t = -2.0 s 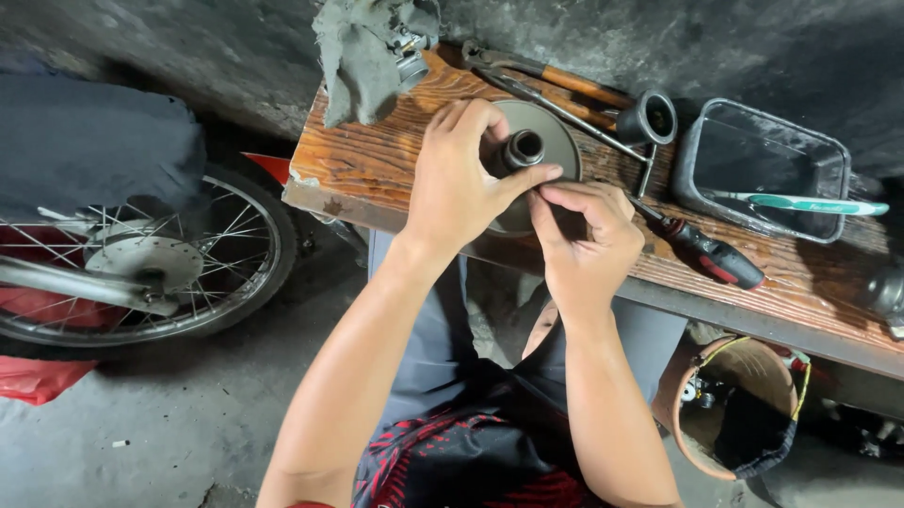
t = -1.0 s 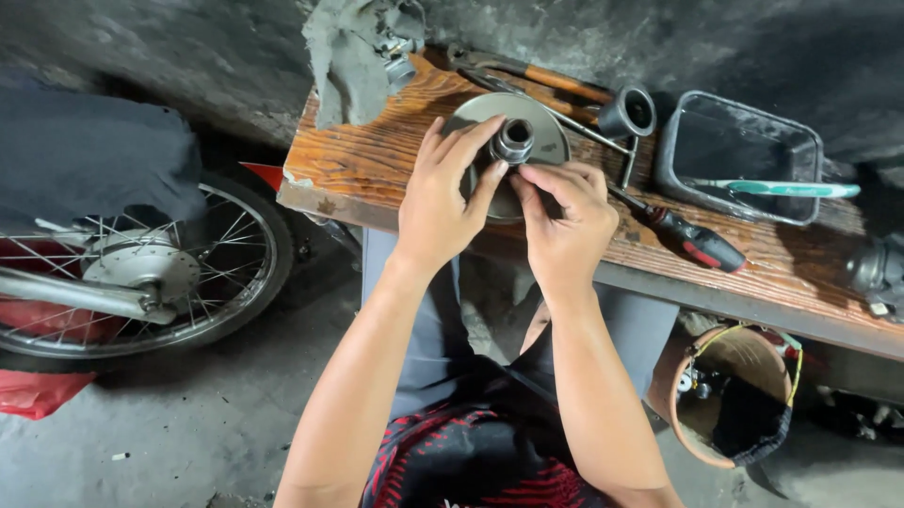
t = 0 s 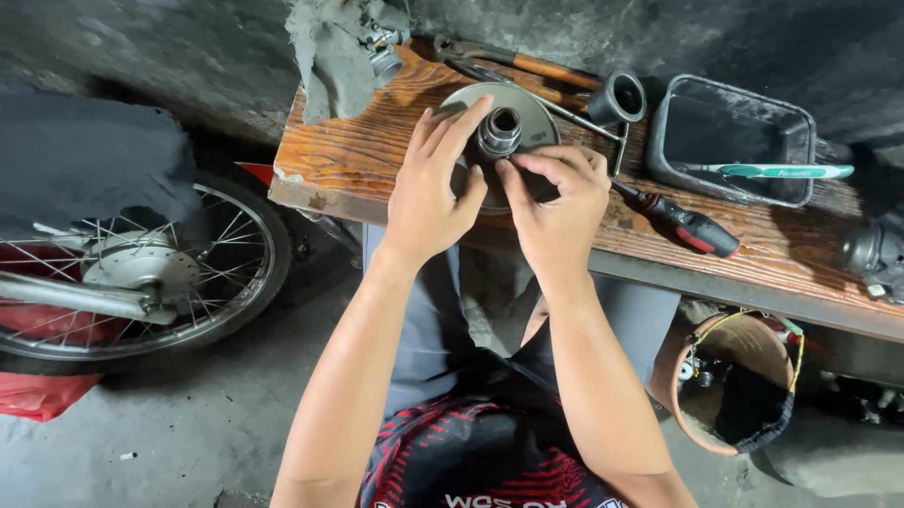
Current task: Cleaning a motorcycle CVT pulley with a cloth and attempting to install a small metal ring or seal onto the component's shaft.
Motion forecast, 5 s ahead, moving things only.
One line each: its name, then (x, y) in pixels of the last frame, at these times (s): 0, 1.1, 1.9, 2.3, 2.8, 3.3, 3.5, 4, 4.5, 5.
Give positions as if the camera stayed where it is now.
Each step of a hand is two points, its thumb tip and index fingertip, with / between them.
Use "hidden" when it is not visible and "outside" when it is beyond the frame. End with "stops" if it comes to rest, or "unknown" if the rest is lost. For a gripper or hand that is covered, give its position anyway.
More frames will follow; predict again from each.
left hand: (482, 163)/(493, 100) (469, 176)/(497, 105) (469, 177)/(496, 105) (468, 177)/(499, 107) (505, 170)/(504, 105) (513, 164)/(508, 102) (513, 165)/(519, 97) (502, 160)/(529, 102) (498, 138)/(529, 92) (497, 139)/(528, 91)
right hand: (502, 161)/(509, 160) (500, 162)/(507, 165) (502, 161)/(510, 164) (503, 160)/(510, 159) (511, 160)/(516, 159) (520, 163)/(517, 153) (545, 160)/(545, 152) (542, 177)/(548, 131) (517, 164)/(519, 166) (506, 158)/(509, 156)

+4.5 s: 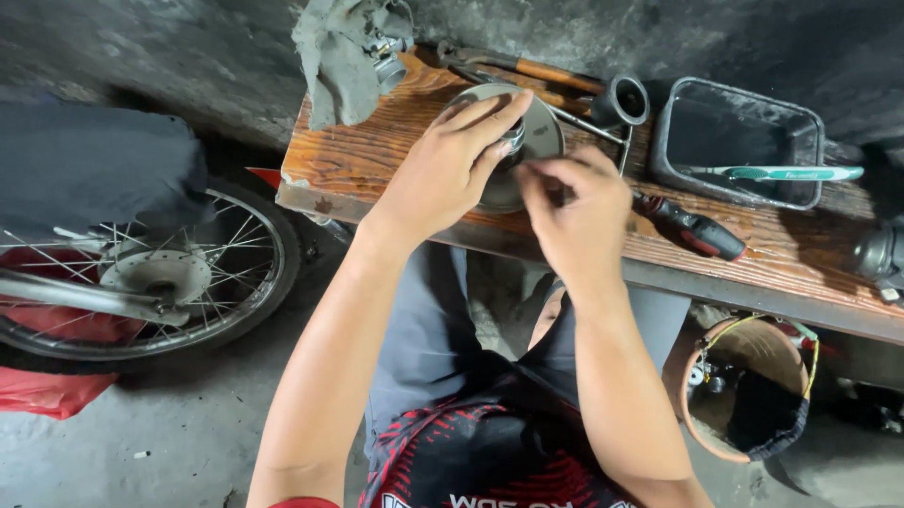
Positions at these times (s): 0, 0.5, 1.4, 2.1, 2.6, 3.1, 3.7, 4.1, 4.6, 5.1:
small metal guide pin with ring: hidden hidden hidden hidden hidden hidden (530, 185) (521, 174) (516, 163) (518, 159)
left hand: (500, 143)/(529, 96) (499, 143)/(529, 96) (496, 143)/(528, 98) (497, 143)/(527, 98) (502, 144)/(528, 98) (501, 141)/(524, 95) (530, 192)/(530, 179) (518, 179)/(517, 174) (506, 171)/(511, 165) (496, 178)/(513, 162)
right hand: (519, 168)/(520, 169) (508, 162)/(511, 160) (508, 160)/(513, 161) (504, 167)/(513, 172) (569, 161)/(565, 150) (521, 168)/(522, 159) (536, 186)/(535, 181) (529, 184)/(527, 175) (522, 169)/(522, 161) (511, 163)/(517, 157)

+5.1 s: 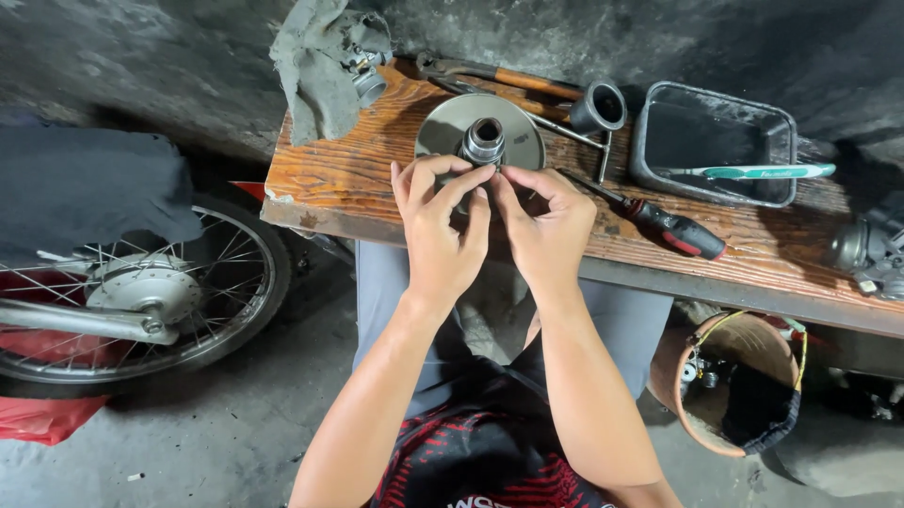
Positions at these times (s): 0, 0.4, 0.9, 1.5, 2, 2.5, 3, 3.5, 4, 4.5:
dark flanged metal sleeve: (600, 109) (600, 109) (600, 109) (600, 109) (600, 109) (600, 109) (602, 106) (525, 131) (488, 139) (487, 150)
left hand: (477, 187)/(494, 172) (458, 184)/(456, 136) (464, 185)/(476, 116) (466, 186)/(476, 117) (471, 195)/(475, 118) (469, 190)/(480, 117) (482, 181)/(468, 118) (535, 171)/(502, 87) (486, 172)/(468, 128) (482, 185)/(466, 144)
right hand: (492, 173)/(497, 166) (491, 172)/(494, 167) (486, 171)/(493, 168) (489, 171)/(494, 168) (492, 169)/(495, 165) (495, 167)/(504, 166) (582, 114)/(600, 88) (552, 125)/(551, 108) (472, 164)/(498, 96) (471, 162)/(484, 118)

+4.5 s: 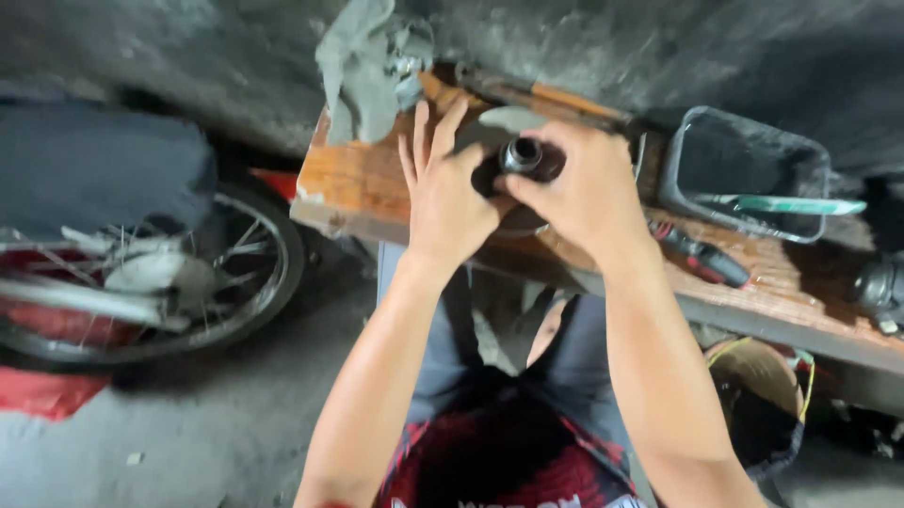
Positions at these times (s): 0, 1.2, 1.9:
round metal CVT pulley with shaft: (517, 171) (382, 171) (386, 173)
dark flanged metal sleeve: (520, 164) (383, 167) (383, 167)
grey cleaning cloth: (360, 73) (360, 73) (390, 38)
left hand: (512, 198)/(499, 157) (387, 185)/(356, 150) (398, 77)/outside
right hand: (505, 176)/(522, 134) (430, 174)/(429, 136) (567, 140)/(560, 113)

